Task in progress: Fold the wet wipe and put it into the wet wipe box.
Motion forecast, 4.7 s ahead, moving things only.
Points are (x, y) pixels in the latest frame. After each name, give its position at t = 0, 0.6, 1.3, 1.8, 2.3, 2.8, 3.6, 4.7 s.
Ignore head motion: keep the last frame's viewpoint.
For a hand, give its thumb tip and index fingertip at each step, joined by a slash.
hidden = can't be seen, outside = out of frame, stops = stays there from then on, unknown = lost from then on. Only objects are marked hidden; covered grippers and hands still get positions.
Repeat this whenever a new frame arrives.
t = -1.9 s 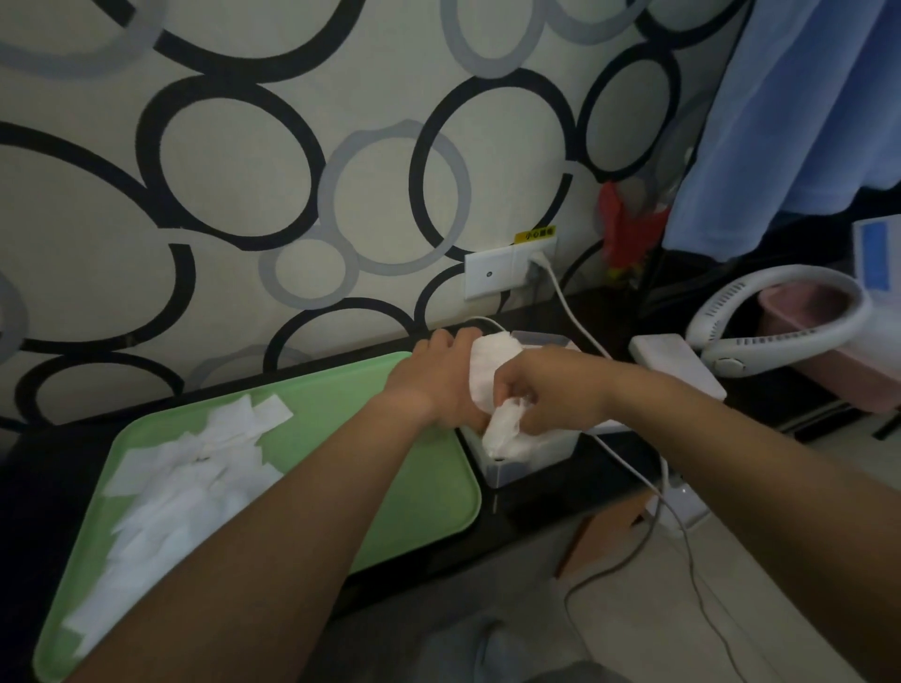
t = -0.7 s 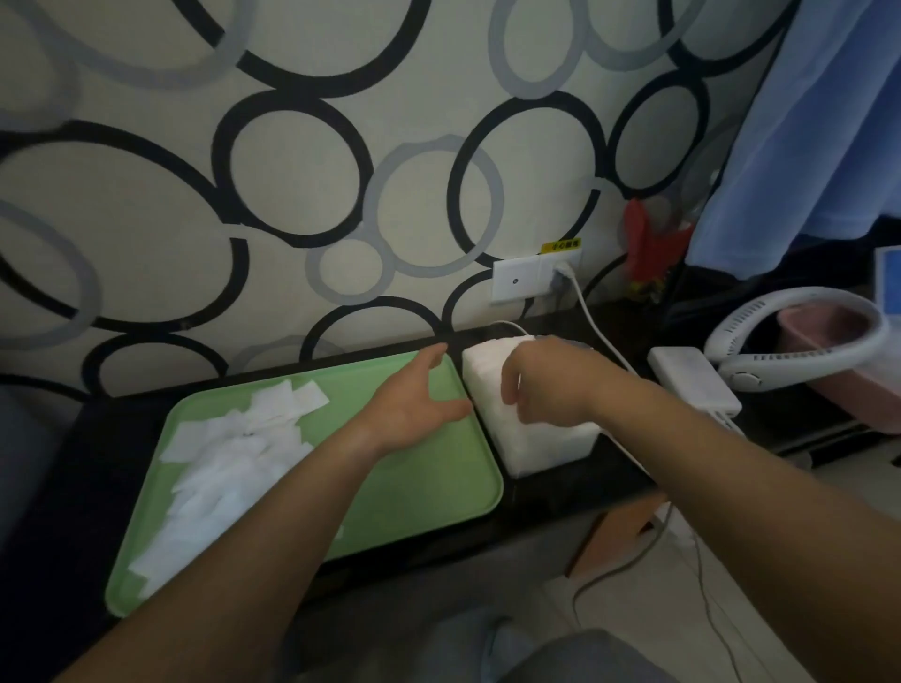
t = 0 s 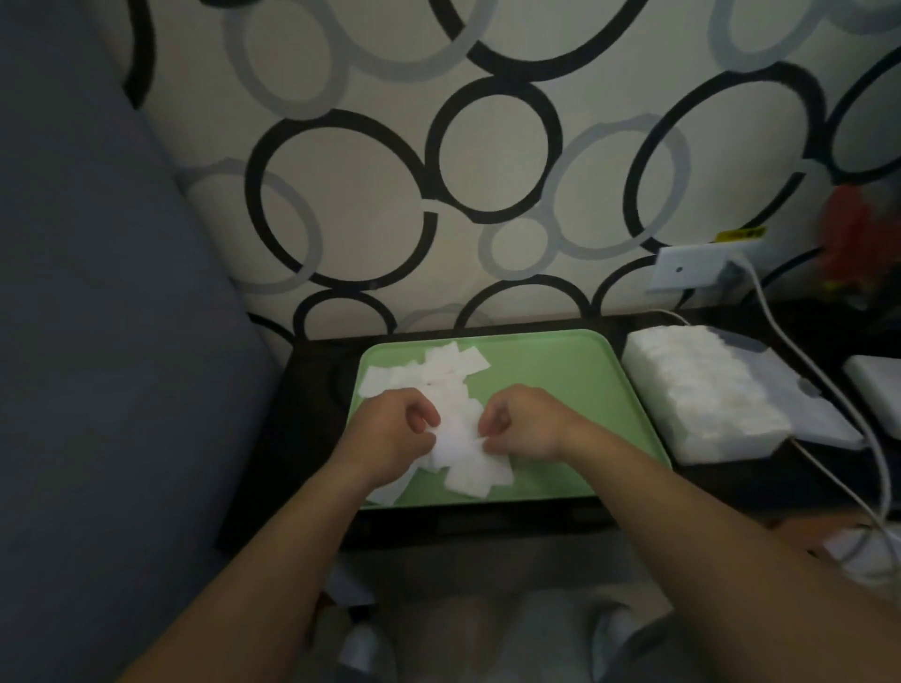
white wet wipe: (472, 439) (458, 415) (478, 383) (466, 356) (468, 336) (461, 370) (457, 382) (460, 354)
white wet wipe: hidden hidden (419, 405) (394, 359) (433, 358) (448, 343) (448, 351) hidden
left hand: (430, 439)/(436, 428) (409, 391)/(402, 391) (411, 397)/(404, 382) (373, 364)/(374, 339) (425, 358)/(428, 345) (460, 368)/(453, 348) (434, 347)/(443, 344) (460, 342)/(465, 345)
right hand: (485, 442)/(481, 437) (467, 415)/(481, 419) (489, 384)/(494, 382) (471, 373)/(474, 356) (467, 347)/(459, 341) (459, 374)/(464, 374) (459, 390)/(473, 365) (462, 352)/(481, 368)

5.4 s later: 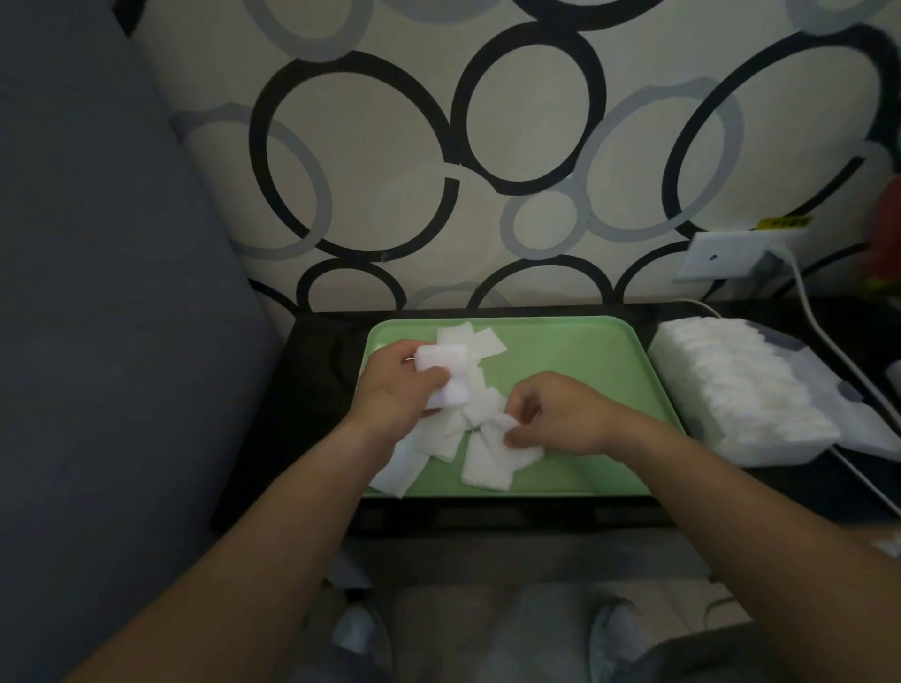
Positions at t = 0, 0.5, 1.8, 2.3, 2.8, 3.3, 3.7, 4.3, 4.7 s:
white wet wipe: (443, 375) (470, 359) (746, 362) (810, 376) (772, 394) (747, 420) (729, 427) hidden hidden
white wet wipe: (512, 442) (504, 358) hidden hidden hidden hidden hidden hidden hidden
left hand: (445, 369)/(445, 353) (492, 359)/(484, 343) (708, 366)/(687, 345) (746, 434)/(720, 312) (733, 430)/(710, 316) (724, 406)/(707, 320) (733, 412)/(708, 319) (621, 366)/(597, 318) (452, 406)/(466, 390)
right hand: (505, 439)/(510, 429) (508, 356)/(504, 347) (738, 351)/(736, 346) (817, 375)/(804, 367) (789, 397)/(777, 384) (754, 407)/(736, 406) (727, 425)/(725, 417) (707, 384)/(700, 376) (533, 415)/(518, 417)

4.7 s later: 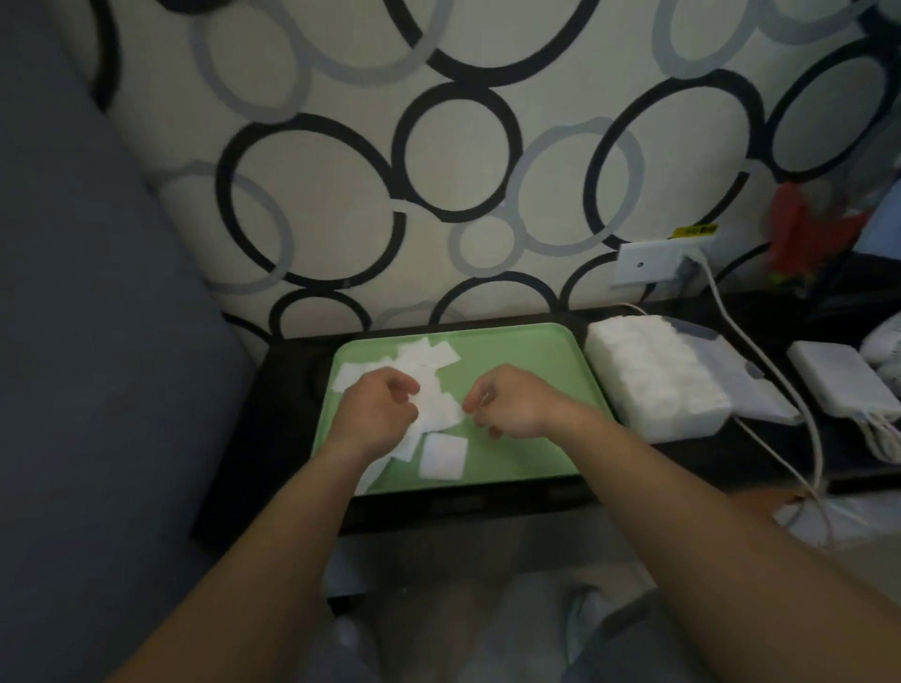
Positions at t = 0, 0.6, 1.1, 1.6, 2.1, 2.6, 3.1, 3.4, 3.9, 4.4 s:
white wet wipe: (443, 456) (440, 457) (441, 432) (416, 400) (397, 372) (415, 363) (411, 361) (433, 357) (429, 377) hidden
white wet wipes: hidden (371, 475) (358, 461) (339, 395) (363, 361) (385, 357) (384, 353) (388, 364) (412, 371) (382, 379)
left hand: (407, 411)/(418, 395) (387, 471)/(348, 428) (369, 472)/(345, 448) (357, 406)/(348, 390) (390, 364)/(396, 352) (390, 357)/(407, 348) (373, 353)/(391, 337) (372, 357)/(387, 356) (413, 360)/(430, 361) (386, 384)/(383, 362)
right hand: (477, 412)/(465, 415) (435, 468)/(438, 432) (435, 436)/(430, 420) (417, 400)/(415, 380) (403, 373)/(411, 362) (416, 360)/(428, 356) (422, 362)/(429, 359) (445, 347)/(432, 334) (433, 370)/(433, 356) (426, 368)/(426, 382)

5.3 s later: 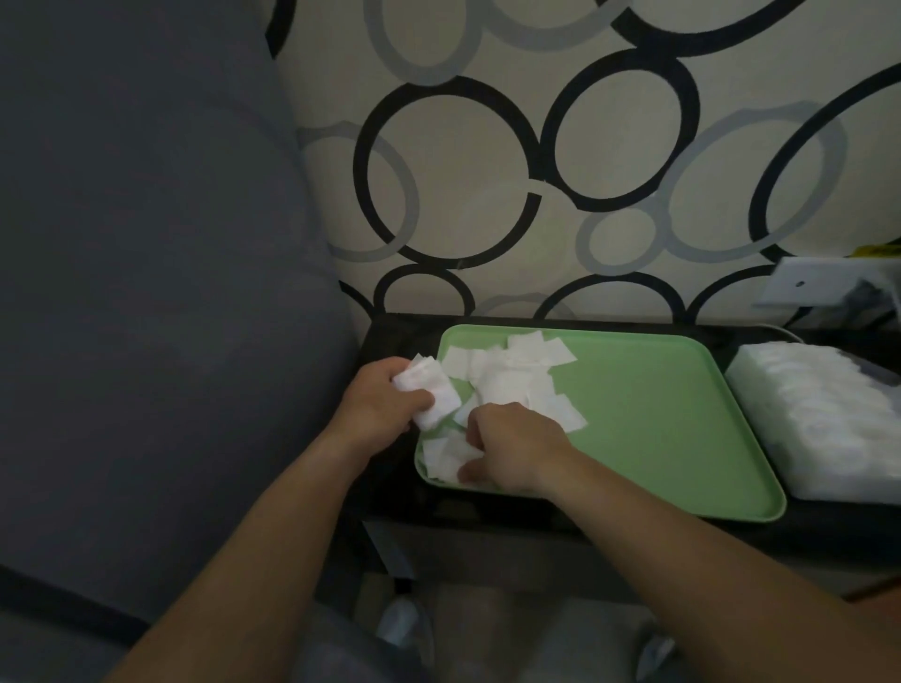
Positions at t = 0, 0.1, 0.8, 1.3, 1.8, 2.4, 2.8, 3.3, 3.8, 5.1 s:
white wet wipes: (428, 391) (430, 390) (508, 366) (568, 374) (751, 422) outside outside outside outside (873, 454)
white wet wipe: (456, 458) (465, 459) (525, 372) hidden hidden hidden hidden hidden hidden hidden
left hand: (429, 397)/(433, 376) (432, 397)/(429, 371) (514, 367)/(511, 356) (572, 383)/(569, 362) (729, 404)/(704, 361) outside/(866, 354) (900, 453)/(858, 353) (884, 468)/(869, 348) (868, 429)/(855, 349) (851, 430)/(850, 356)
right hand: (458, 468)/(477, 447) (466, 460)/(489, 454) (520, 377)/(519, 377) (572, 382)/(592, 376) (748, 423)/(749, 408) outside outside outside outside/(900, 420) (888, 450)/(856, 434)

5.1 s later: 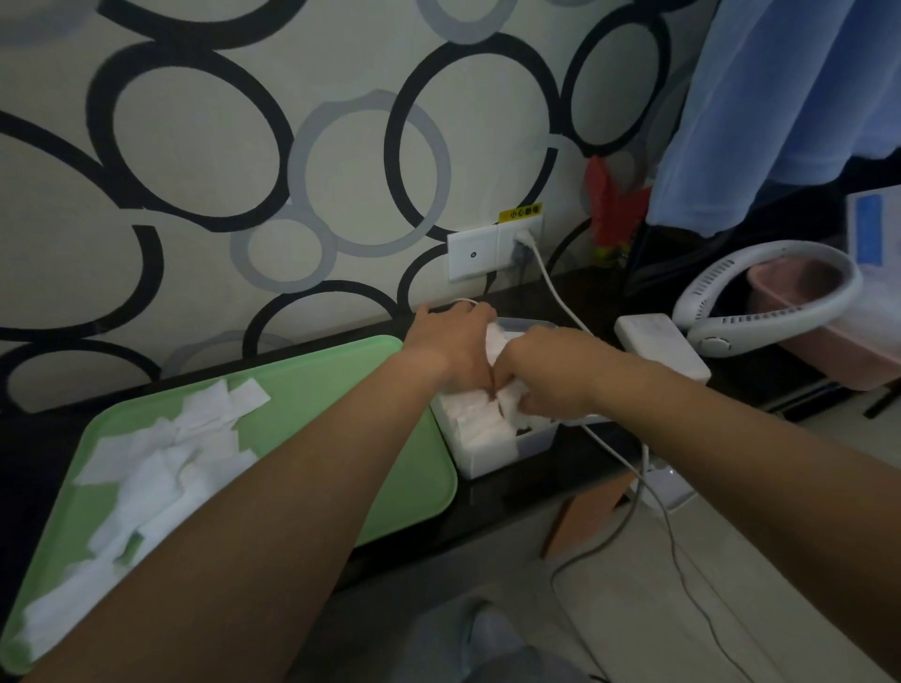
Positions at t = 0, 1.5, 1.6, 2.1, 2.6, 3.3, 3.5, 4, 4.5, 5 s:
white wet wipes: (65, 606) (65, 606) (65, 606) (58, 616) (44, 583) (65, 481) (77, 474) (93, 485) (107, 483) (94, 464)
left hand: (504, 386)/(496, 317) (177, 437)/(173, 411) (115, 473)/(129, 448) (90, 609)/(87, 543) (86, 581)/(87, 535) (66, 451)/(104, 439) (79, 452)/(112, 446) (98, 455)/(138, 449) (124, 459)/(159, 446) (102, 453)/(131, 438)
right hand: (521, 398)/(504, 390) (246, 431)/(244, 446) (206, 455)/(200, 472) (122, 551)/(100, 569) (130, 516)/(106, 523) (131, 447)/(117, 444) (147, 430)/(128, 437) (131, 451)/(131, 446) (131, 444)/(164, 428) (156, 426)/(150, 432)

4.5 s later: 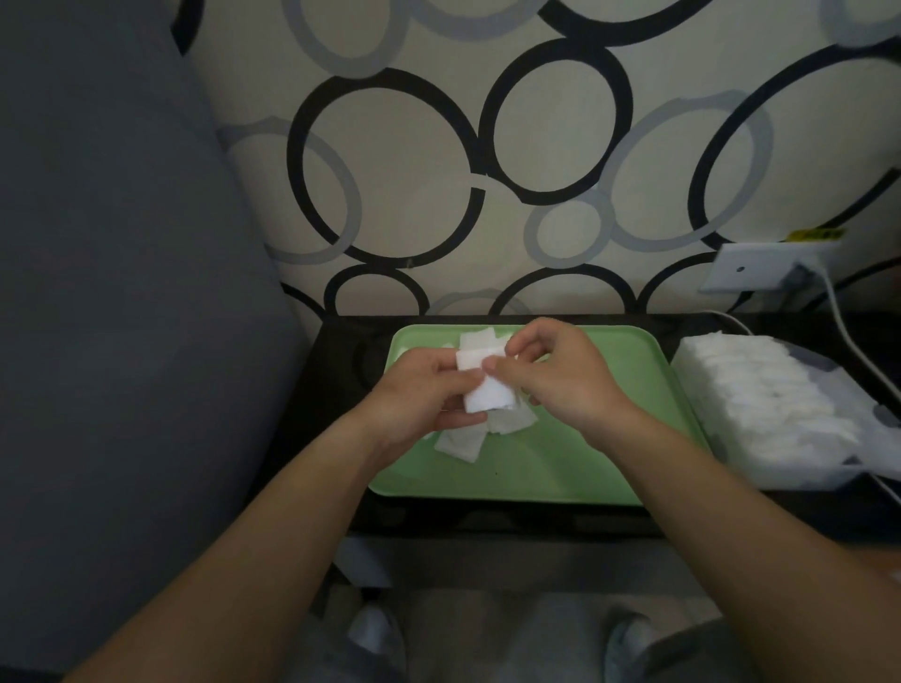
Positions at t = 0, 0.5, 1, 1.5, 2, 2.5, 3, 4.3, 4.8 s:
white wet wipes: (486, 380) (479, 363) (488, 369) (491, 369) (441, 362) (440, 365) (496, 370) (897, 395) (867, 428)
white wet wipe: (514, 417) (514, 417) (514, 417) (514, 417) (502, 411) (505, 396) (508, 374) hidden hidden
left hand: (483, 367)/(498, 366) (462, 358)/(477, 353) (480, 360)/(496, 354) (488, 344)/(504, 351) (442, 361)/(448, 355) (441, 362)/(439, 352) (499, 362)/(509, 352) (822, 404)/(809, 361) (803, 430)/(789, 335)
right hand: (487, 357)/(504, 352) (507, 349)/(500, 352) (494, 353)/(493, 348) (495, 347)/(506, 346) (505, 425)/(508, 389) (516, 404)/(515, 390) (513, 376)/(513, 350) outside/(890, 392) (869, 434)/(865, 424)

